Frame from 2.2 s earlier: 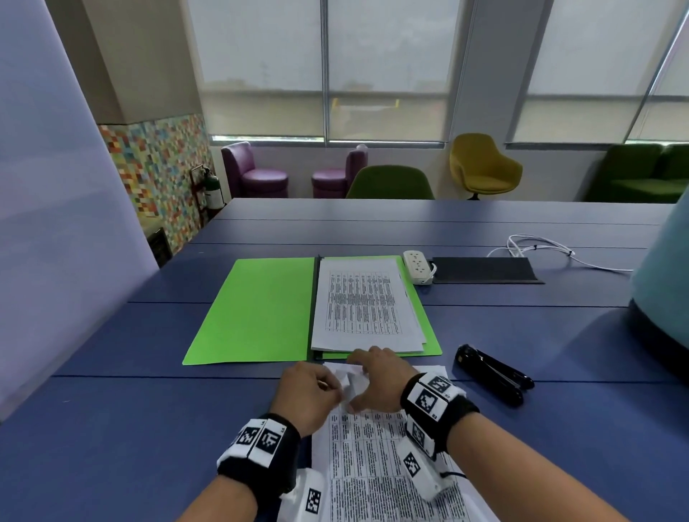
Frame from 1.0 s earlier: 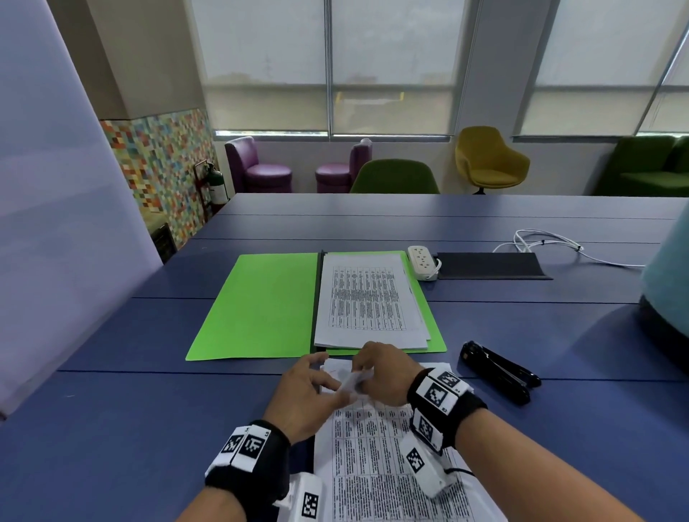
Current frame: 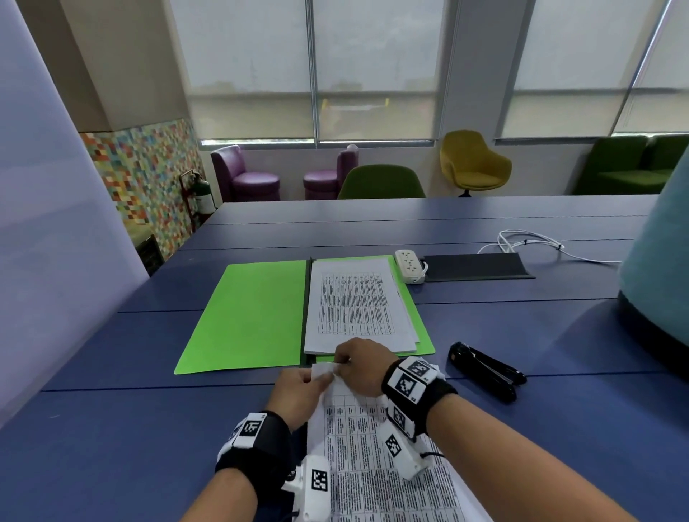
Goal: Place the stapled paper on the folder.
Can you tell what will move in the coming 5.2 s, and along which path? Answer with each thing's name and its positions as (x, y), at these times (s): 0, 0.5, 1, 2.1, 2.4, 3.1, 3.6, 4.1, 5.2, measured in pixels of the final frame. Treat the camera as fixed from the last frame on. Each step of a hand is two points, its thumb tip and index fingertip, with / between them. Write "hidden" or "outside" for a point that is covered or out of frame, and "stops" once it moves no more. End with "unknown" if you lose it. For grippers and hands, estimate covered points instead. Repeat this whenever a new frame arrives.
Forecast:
set of printed sheets: (381, 456) (379, 445) (367, 417) (366, 277) (370, 260) (372, 314) (380, 434) (394, 448) (386, 455)
left hand: (333, 372)/(336, 384) (324, 351)/(328, 364) (310, 332)/(306, 343) (342, 271)/(334, 273) (344, 264)/(331, 244) (331, 278)/(334, 274) (325, 382)/(312, 401) (344, 393)/(337, 402) (327, 388)/(328, 371)
right hand: (337, 365)/(339, 370) (358, 361)/(360, 361) (386, 356)/(386, 348) (403, 273)/(409, 275) (409, 260)/(418, 243) (408, 276)/(406, 273) (406, 396)/(408, 386) (353, 364)/(335, 352) (346, 386)/(340, 384)

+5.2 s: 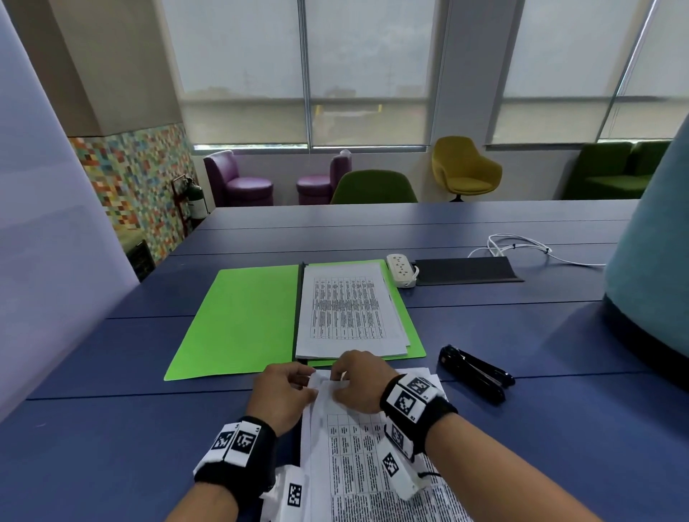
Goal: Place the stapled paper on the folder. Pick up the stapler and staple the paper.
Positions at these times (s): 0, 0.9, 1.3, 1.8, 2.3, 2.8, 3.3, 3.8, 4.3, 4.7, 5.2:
black stapler: (476, 372) (476, 372) (476, 372) (476, 372) (476, 372) (472, 358) (469, 349) (467, 342) (333, 293) (336, 302) (315, 307)
set of printed sheets: (377, 459) (374, 453) (377, 454) (370, 446) (366, 410) (379, 287) (381, 362) (374, 425) (370, 430) stops
left hand: (318, 392)/(319, 375) (312, 382)/(312, 380) (318, 383)/(317, 381) (321, 373)/(324, 370) (302, 316)/(301, 312) (334, 264)/(328, 240) (340, 317)/(335, 320) (332, 401)/(330, 406) (335, 405)/(342, 416) (335, 403)/(328, 419) (333, 410)/(341, 423)
right hand: (337, 390)/(331, 388) (333, 383)/(334, 387) (353, 389)/(353, 387) (323, 374)/(336, 355) (387, 357)/(387, 349) (450, 236)/(447, 219) (428, 286)/(418, 294) (447, 345)/(464, 350) (316, 285)/(323, 284) (320, 297)/(324, 295) (300, 303)/(305, 307)

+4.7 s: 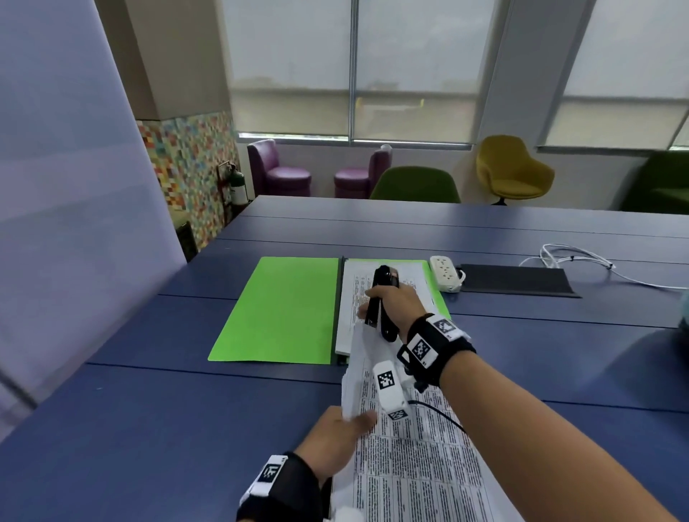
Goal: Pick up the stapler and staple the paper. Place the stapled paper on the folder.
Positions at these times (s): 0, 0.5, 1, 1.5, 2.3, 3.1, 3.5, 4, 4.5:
black stapler: (383, 301) (362, 305) (359, 302) (449, 295) hidden (540, 403) stops
set of printed sheets: (413, 439) (410, 439) (411, 438) (413, 433) (464, 225) (396, 343) (397, 295) (392, 308) (392, 308)
left hand: (377, 406)/(367, 420) (374, 412)/(380, 427) (384, 415)/(373, 431) (377, 412)/(382, 418) (394, 202)/(408, 205) (353, 357)/(353, 358) (345, 308)/(351, 304) (349, 308)/(328, 297) (356, 376)/(362, 384)
right hand: (367, 295)/(372, 294) (347, 299)/(353, 304) (342, 298)/(352, 305) (430, 296)/(438, 292) (686, 210)/(552, 184) (440, 355)/(435, 356) (442, 288)/(434, 290) (456, 313)/(459, 310) (392, 402)/(404, 398)

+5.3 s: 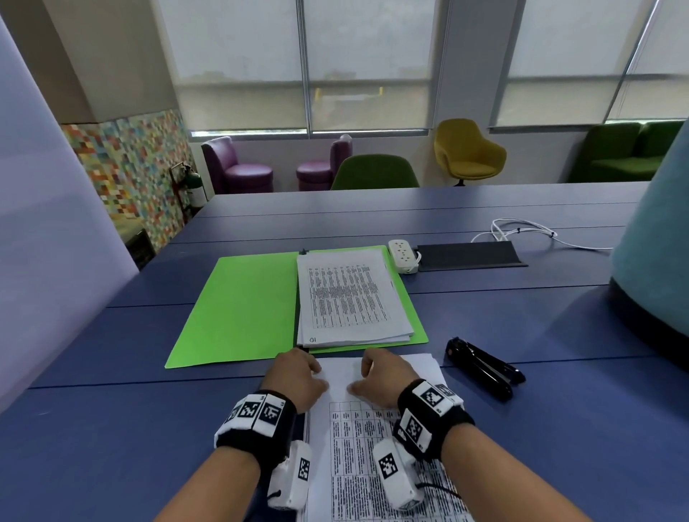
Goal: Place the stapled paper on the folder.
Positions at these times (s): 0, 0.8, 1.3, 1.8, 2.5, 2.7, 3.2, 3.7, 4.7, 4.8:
set of printed sheets: (377, 450) (375, 444) (374, 444) (372, 451) (374, 444) (370, 436) (386, 295) (405, 336) (410, 294) (412, 283)
left hand: (325, 376)/(318, 366) (337, 389)/(324, 360) (322, 369)/(324, 364) (325, 386)/(325, 369) (314, 365)/(313, 386) (310, 356)/(310, 369) (322, 249)/(334, 238) (345, 299)/(347, 297) (343, 239)/(349, 248) (339, 240)/(348, 237)
right hand: (352, 386)/(366, 375) (347, 388)/(353, 361) (344, 385)/(339, 359) (341, 393)/(334, 365) (388, 359)/(400, 360) (407, 360)/(402, 359) (438, 243)/(438, 233) (442, 291)/(434, 278) (447, 276)/(437, 261) (447, 269)/(435, 256)

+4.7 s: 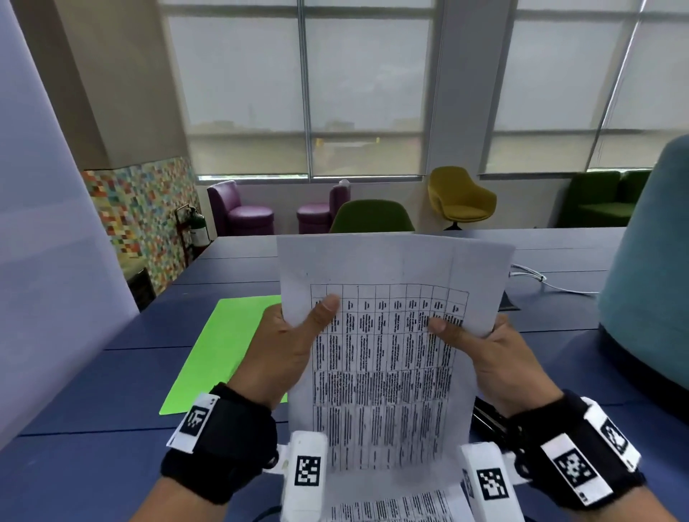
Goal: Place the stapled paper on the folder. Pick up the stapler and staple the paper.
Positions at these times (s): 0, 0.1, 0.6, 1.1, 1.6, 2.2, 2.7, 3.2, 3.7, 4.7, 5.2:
black stapler: (488, 421) (488, 421) (488, 421) (479, 409) (474, 404) (357, 344) (335, 361) (329, 364) (328, 365) (395, 381) (456, 396)
set of printed sheets: (385, 361) (384, 356) (384, 368) (381, 440) (392, 486) (384, 491) (387, 495) (386, 497) (388, 497) (362, 363) (364, 358)
left hand: (339, 292)/(345, 299) (336, 293)/(344, 289) (325, 285)/(336, 285) (342, 369)/(330, 375) (350, 435)/(348, 450) (348, 433)/(355, 437) (355, 434)/(351, 458) (350, 438)/(356, 454) (353, 438)/(359, 461) (317, 312)/(322, 308) (329, 427)/(331, 430)
right hand: (435, 326)/(425, 312) (434, 320)/(424, 306) (430, 320)/(420, 315) (424, 364)/(413, 368) (465, 417)/(486, 408) (345, 336)/(348, 342) (318, 357)/(325, 367) (310, 361)/(323, 369) (314, 368)/(332, 373) (401, 358)/(401, 352) (409, 423)/(404, 426)

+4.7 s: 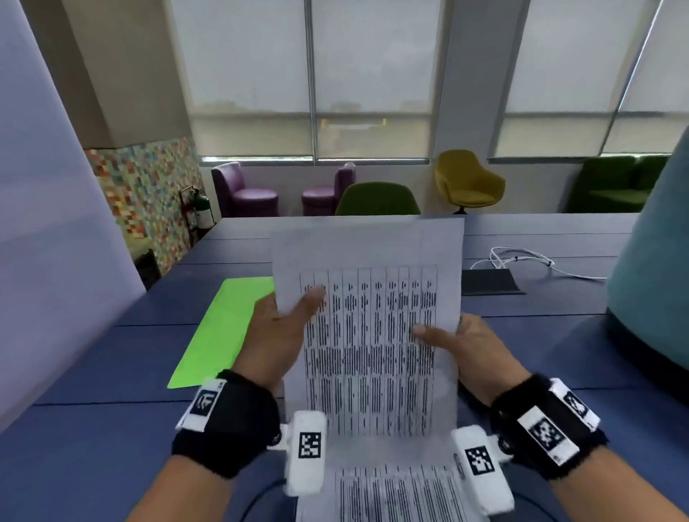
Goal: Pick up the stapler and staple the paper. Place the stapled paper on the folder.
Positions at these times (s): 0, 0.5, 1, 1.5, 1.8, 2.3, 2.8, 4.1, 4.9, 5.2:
black stapler: (388, 357) (458, 374) stops
set of printed sheets: (368, 339) (369, 336) (357, 277) (356, 326) stops
set of printed sheets: (393, 496) (393, 496) (393, 496) (393, 496) (378, 473) (363, 458) (378, 475) (363, 420) (389, 357) (390, 430)
left hand: (323, 289)/(328, 285) (333, 403)/(335, 406) (315, 301)/(292, 299) (344, 442)/(328, 388) (339, 433)/(329, 384) (320, 390)/(320, 383) (333, 411)/(330, 402) (303, 361)/(307, 347) (333, 298)/(341, 293) (345, 368)/(337, 368)
right hand: (408, 335)/(406, 330) (412, 400)/(407, 403) (412, 290)/(418, 297) (356, 425)/(364, 389) (358, 429)/(362, 386) (417, 406)/(411, 379) (362, 431)/(358, 386) (414, 391)/(404, 379) (425, 320)/(417, 301) (410, 340)/(420, 294)

